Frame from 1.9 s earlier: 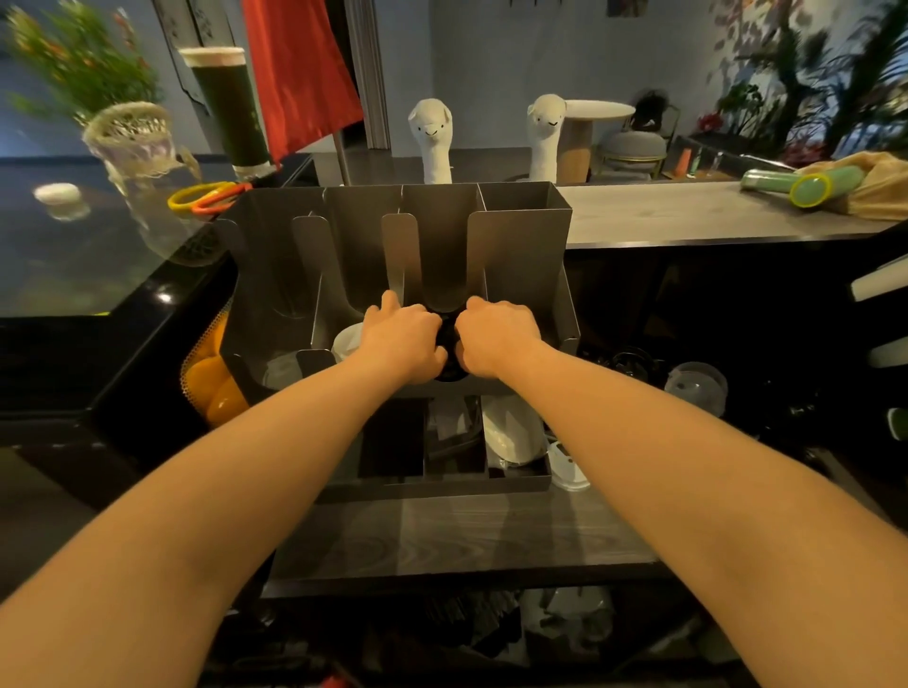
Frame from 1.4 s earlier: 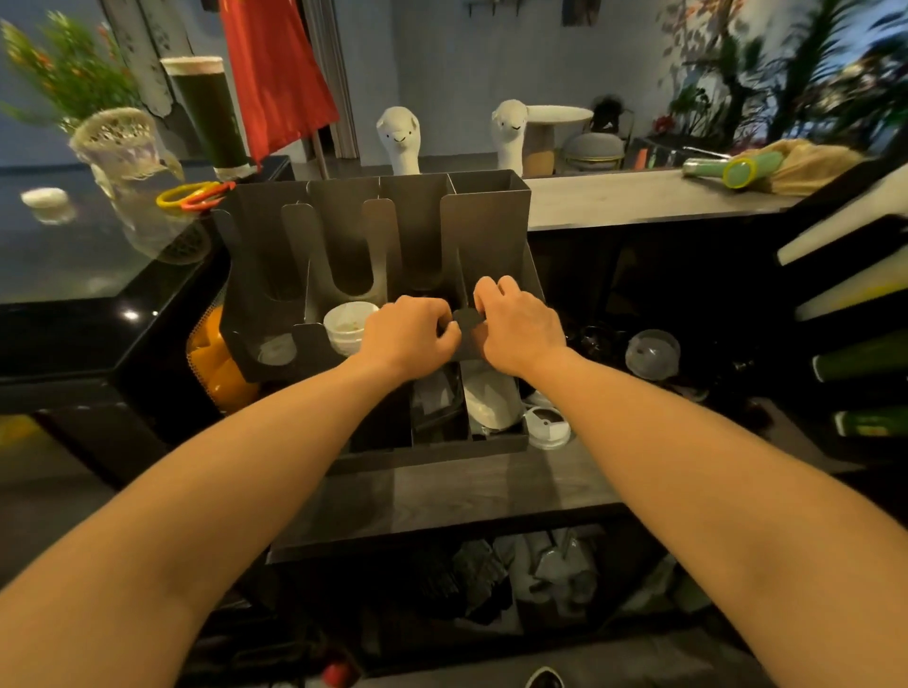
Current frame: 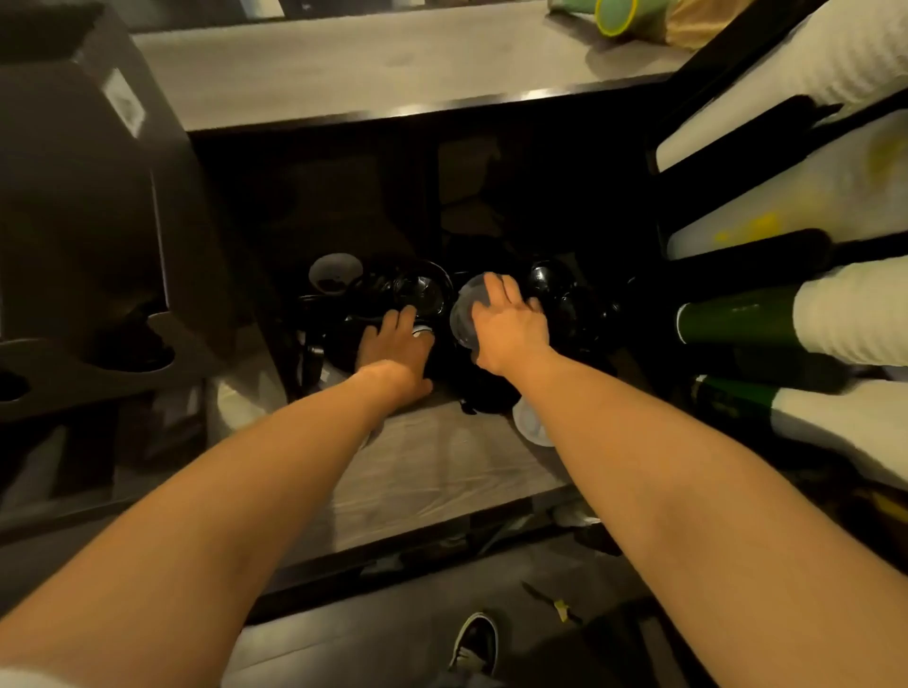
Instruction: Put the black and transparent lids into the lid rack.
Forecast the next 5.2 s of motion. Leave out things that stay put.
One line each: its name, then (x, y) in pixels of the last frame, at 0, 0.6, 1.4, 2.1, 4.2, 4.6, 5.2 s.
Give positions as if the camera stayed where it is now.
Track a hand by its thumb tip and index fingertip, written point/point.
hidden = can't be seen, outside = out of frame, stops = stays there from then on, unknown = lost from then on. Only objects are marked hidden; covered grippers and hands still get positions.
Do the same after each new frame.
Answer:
black plastic lid: (414, 345) (415, 338) (349, 382) (36, 471) (144, 319) (147, 330) (122, 332)
transparent plastic lid: (480, 311) (472, 307) (431, 351) (209, 484) hidden hidden (215, 372)
left hand: (428, 380)/(426, 334) (439, 371)/(426, 320) (372, 425)/(357, 347) (71, 529)/(27, 396) (158, 352)/(137, 333) (151, 343)/(152, 345) (121, 346)/(131, 322)
right hand: (476, 355)/(480, 311) (455, 344)/(470, 279) (385, 372)/(410, 307) (97, 466)/(151, 448) unknown

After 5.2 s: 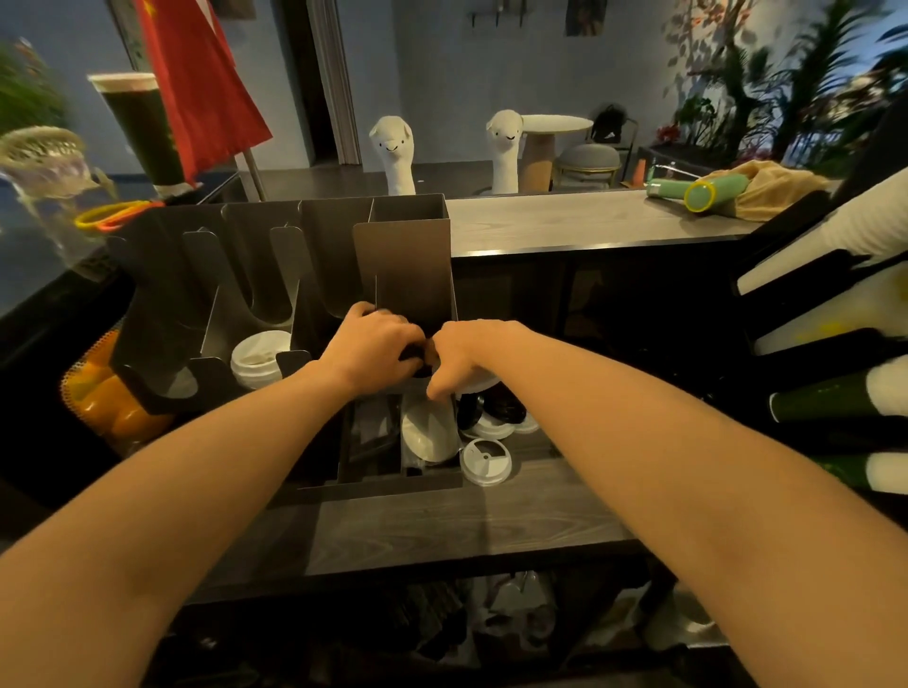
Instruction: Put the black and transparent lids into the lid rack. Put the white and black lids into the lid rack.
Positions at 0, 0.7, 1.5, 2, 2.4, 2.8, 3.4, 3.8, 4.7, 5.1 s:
transparent plastic lid: (474, 377) (334, 377) (155, 334) (172, 366) (188, 368) (187, 380) (185, 382) hidden hidden hidden
left hand: (422, 358)/(423, 347) (344, 420)/(325, 337) (181, 364)/(152, 307) (180, 389)/(167, 329) (211, 395)/(188, 343) (209, 396)/(169, 383) (170, 390)/(160, 389) (194, 383)/(184, 374) (518, 489)/(512, 466) (513, 496)/(494, 460)
right hand: (431, 396)/(443, 375) (307, 332)/(307, 340) (176, 321)/(188, 308) (198, 362)/(199, 361) (200, 378)/(202, 357) (198, 393)/(207, 372) (197, 382)/(207, 365) (205, 369)/(203, 339) (565, 476)/(573, 461) (578, 478)/(595, 466)

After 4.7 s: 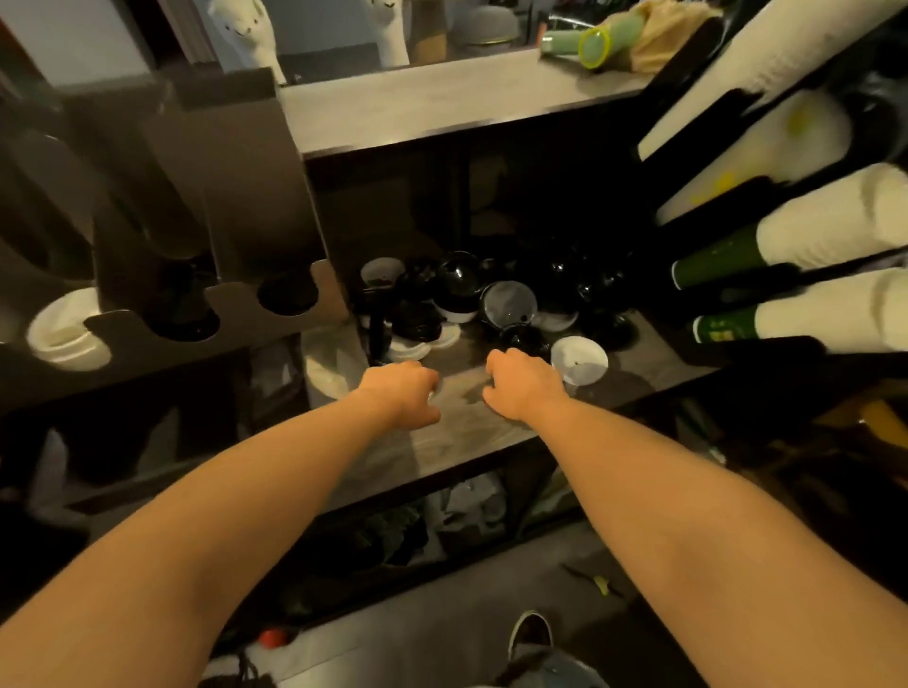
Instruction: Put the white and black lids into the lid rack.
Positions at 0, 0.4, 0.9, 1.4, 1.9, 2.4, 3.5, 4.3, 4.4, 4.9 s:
white plastic lid: (409, 384) (409, 384) (430, 395) (436, 383) (438, 379) (428, 363) (45, 296) (111, 306) (115, 314) (116, 314)
black plastic lid: (521, 342) (521, 342) (496, 351) (496, 349) (495, 353) (477, 335) (116, 387) (161, 370) (163, 372) (163, 380)
left hand: (439, 409)/(431, 387) (440, 414)/(416, 383) (452, 409)/(434, 385) (456, 397)/(436, 375) (456, 389)/(432, 367) (448, 367)/(419, 332) (47, 314)/outside (110, 326)/(81, 272) (114, 334)/(86, 286) (113, 348)/(94, 306)
right hand: (485, 386)/(493, 368) (501, 383)/(517, 367) (477, 389)/(490, 377) (476, 376)/(493, 373) (468, 357)/(483, 368) (462, 316)/(469, 325) (72, 352)/(35, 266) (122, 359)/(87, 271) (124, 361)/(106, 300) (126, 367)/(137, 333)

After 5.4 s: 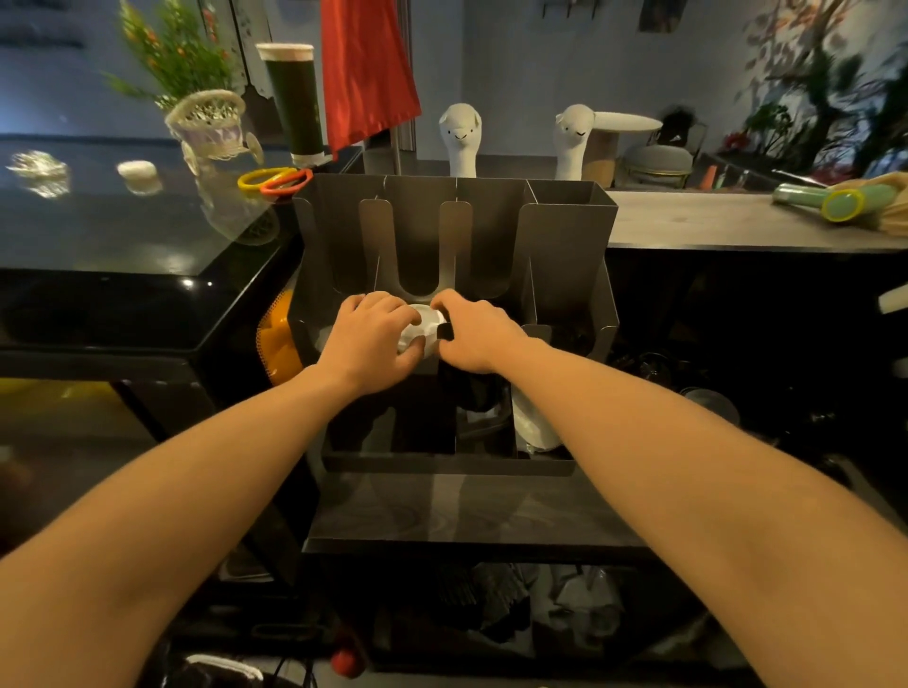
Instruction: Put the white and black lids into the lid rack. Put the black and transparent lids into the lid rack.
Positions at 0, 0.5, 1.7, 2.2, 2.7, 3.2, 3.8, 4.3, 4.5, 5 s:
black plastic lid: (472, 376) (481, 346) (495, 323) (491, 330) (497, 341) stops
transparent plastic lid: (708, 410) (708, 410) (708, 410) (708, 410) (708, 410) (708, 410) (708, 410) (708, 410) (708, 410) (721, 394)
left hand: (423, 340)/(417, 321) (507, 376)/(475, 301) (510, 331)/(476, 308) (487, 323)/(477, 307) (508, 317)/(495, 313) (566, 441)/(557, 427) (690, 486)/(676, 463) (699, 492)/(669, 457) (698, 492)/(666, 456) (713, 482)/(676, 449)
right hand: (434, 342)/(430, 304) (493, 302)/(490, 320) (505, 310)/(541, 273) (506, 314)/(541, 286) (516, 300)/(536, 288) (591, 453)/(604, 437) (737, 475)/(738, 466) (718, 443)/(716, 429) (727, 449)/(710, 432) (722, 419)/(725, 400)

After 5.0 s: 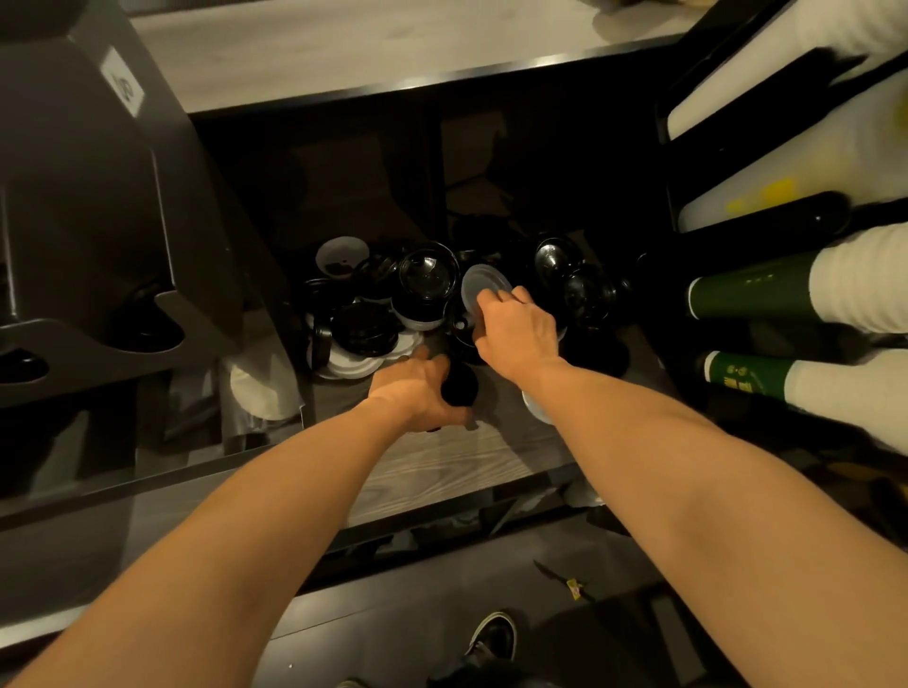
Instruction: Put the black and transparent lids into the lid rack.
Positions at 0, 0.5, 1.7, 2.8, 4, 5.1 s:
black plastic lid: (453, 383) (378, 366) outside (31, 314) hidden hidden
transparent plastic lid: (487, 295) hidden (90, 413) (160, 357) outside outside
left hand: (472, 414)/(443, 375) (405, 395)/(392, 321) outside (40, 330)/(10, 301) outside outside
right hand: (482, 332)/(488, 304) (418, 311)/(418, 318) outside (40, 360)/(60, 306) outside outside

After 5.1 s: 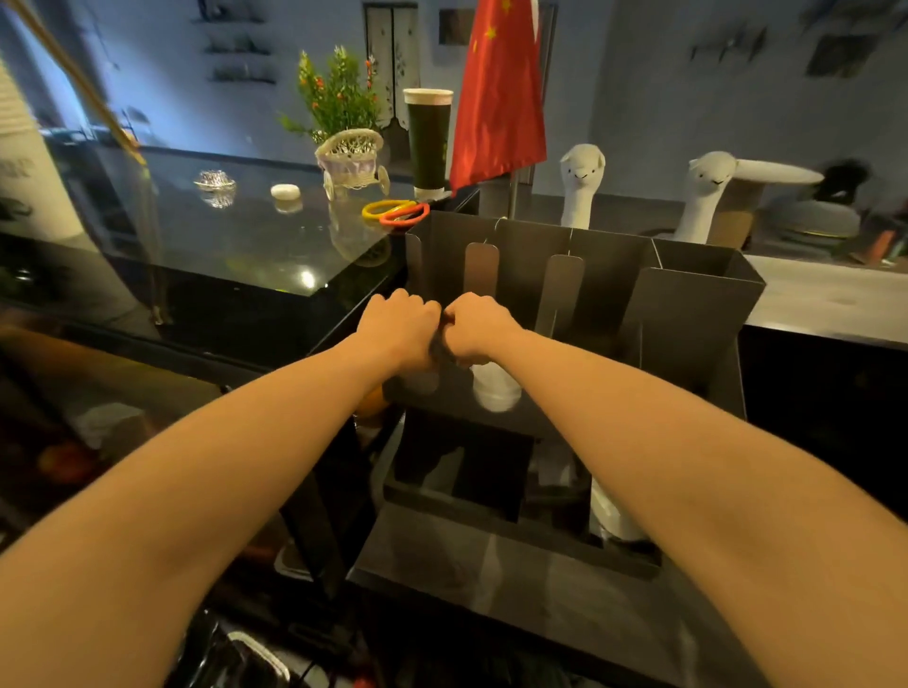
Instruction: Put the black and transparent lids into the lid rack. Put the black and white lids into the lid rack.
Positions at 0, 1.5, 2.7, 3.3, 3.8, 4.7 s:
transparent plastic lid: (437, 338) (423, 369) hidden hidden hidden hidden
black plastic lid: hidden hidden (892, 572) (870, 559) (861, 561) (887, 530)
left hand: (441, 357)/(428, 319) (433, 352)/(422, 357) (845, 643)/(831, 599) (853, 608)/(844, 583) (852, 601)/(836, 586) (874, 486)/(846, 487)
right hand: (446, 337)/(446, 339) (443, 338)/(439, 330) outside (886, 674)/outside (880, 654)/outside (865, 539)/outside

